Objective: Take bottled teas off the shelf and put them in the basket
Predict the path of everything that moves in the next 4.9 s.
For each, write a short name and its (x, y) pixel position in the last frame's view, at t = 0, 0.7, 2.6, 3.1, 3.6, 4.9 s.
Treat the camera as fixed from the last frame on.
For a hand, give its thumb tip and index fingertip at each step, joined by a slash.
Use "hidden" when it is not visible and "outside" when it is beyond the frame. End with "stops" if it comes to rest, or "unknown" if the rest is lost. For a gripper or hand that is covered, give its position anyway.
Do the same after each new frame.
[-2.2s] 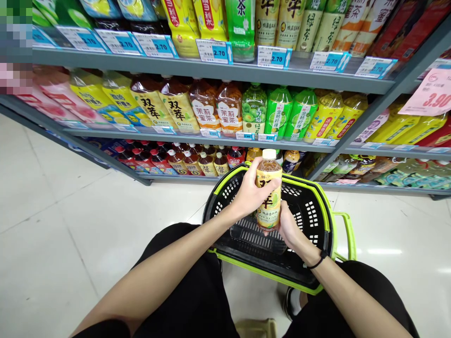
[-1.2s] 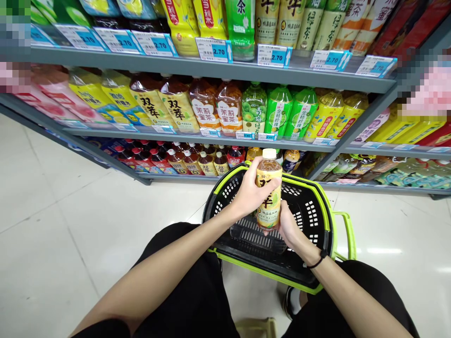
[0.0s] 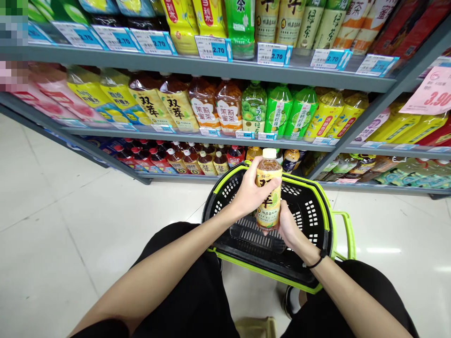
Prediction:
yellow-label tea bottle with white cap: (268, 190) (268, 189) (267, 189) (266, 189) (264, 186) (285, 197)
left hand: (281, 181)/(272, 163) (281, 180)/(272, 163) (285, 183)/(268, 168) (286, 185)/(269, 169) (281, 176)/(265, 162) (282, 181)/(283, 152)

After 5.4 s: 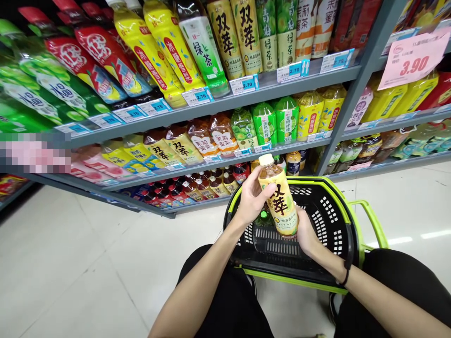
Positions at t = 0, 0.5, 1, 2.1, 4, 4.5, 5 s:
yellow-label tea bottle with white cap: (279, 197) (277, 198) (287, 202) (295, 219) (266, 229) (265, 231) (262, 233)
left hand: (277, 186)/(276, 165) (277, 190)/(274, 165) (280, 195)/(278, 160) (288, 216)/(286, 197) (256, 229)/(256, 222) (263, 229)/(259, 222) unknown

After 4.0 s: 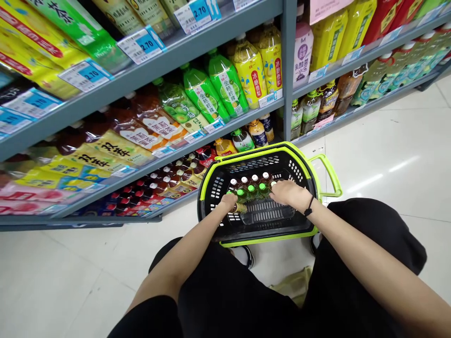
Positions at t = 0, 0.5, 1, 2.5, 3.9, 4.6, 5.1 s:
yellow-label tea bottle with white cap: hidden hidden hidden hidden (219, 195) (226, 182) (205, 187)
right hand: (271, 193)/(276, 193) (271, 194)/(276, 194) (268, 196)/(272, 194) (251, 191)/(256, 191) (230, 181)/(219, 219) (245, 180)/(244, 188) unknown

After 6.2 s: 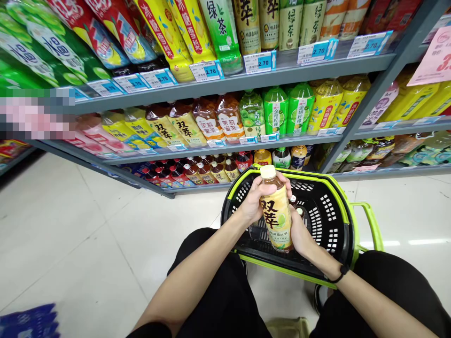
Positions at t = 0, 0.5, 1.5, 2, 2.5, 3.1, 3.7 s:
yellow-label tea bottle with white cap: (276, 209) (276, 209) (276, 209) (277, 208) (263, 189) (268, 186) (272, 186)
left hand: (278, 190)/(282, 183) (278, 187)/(282, 182) (280, 187)/(281, 183) (280, 186)/(283, 181) (250, 154)/(253, 159) (247, 154)/(253, 156) (250, 155)/(257, 154)
right hand: (287, 204)/(275, 215) (286, 203)/(271, 212) (286, 203)/(274, 214) (284, 202)/(272, 211) (285, 195)/(271, 200) (272, 215)/(277, 206) (302, 192)/(281, 234)

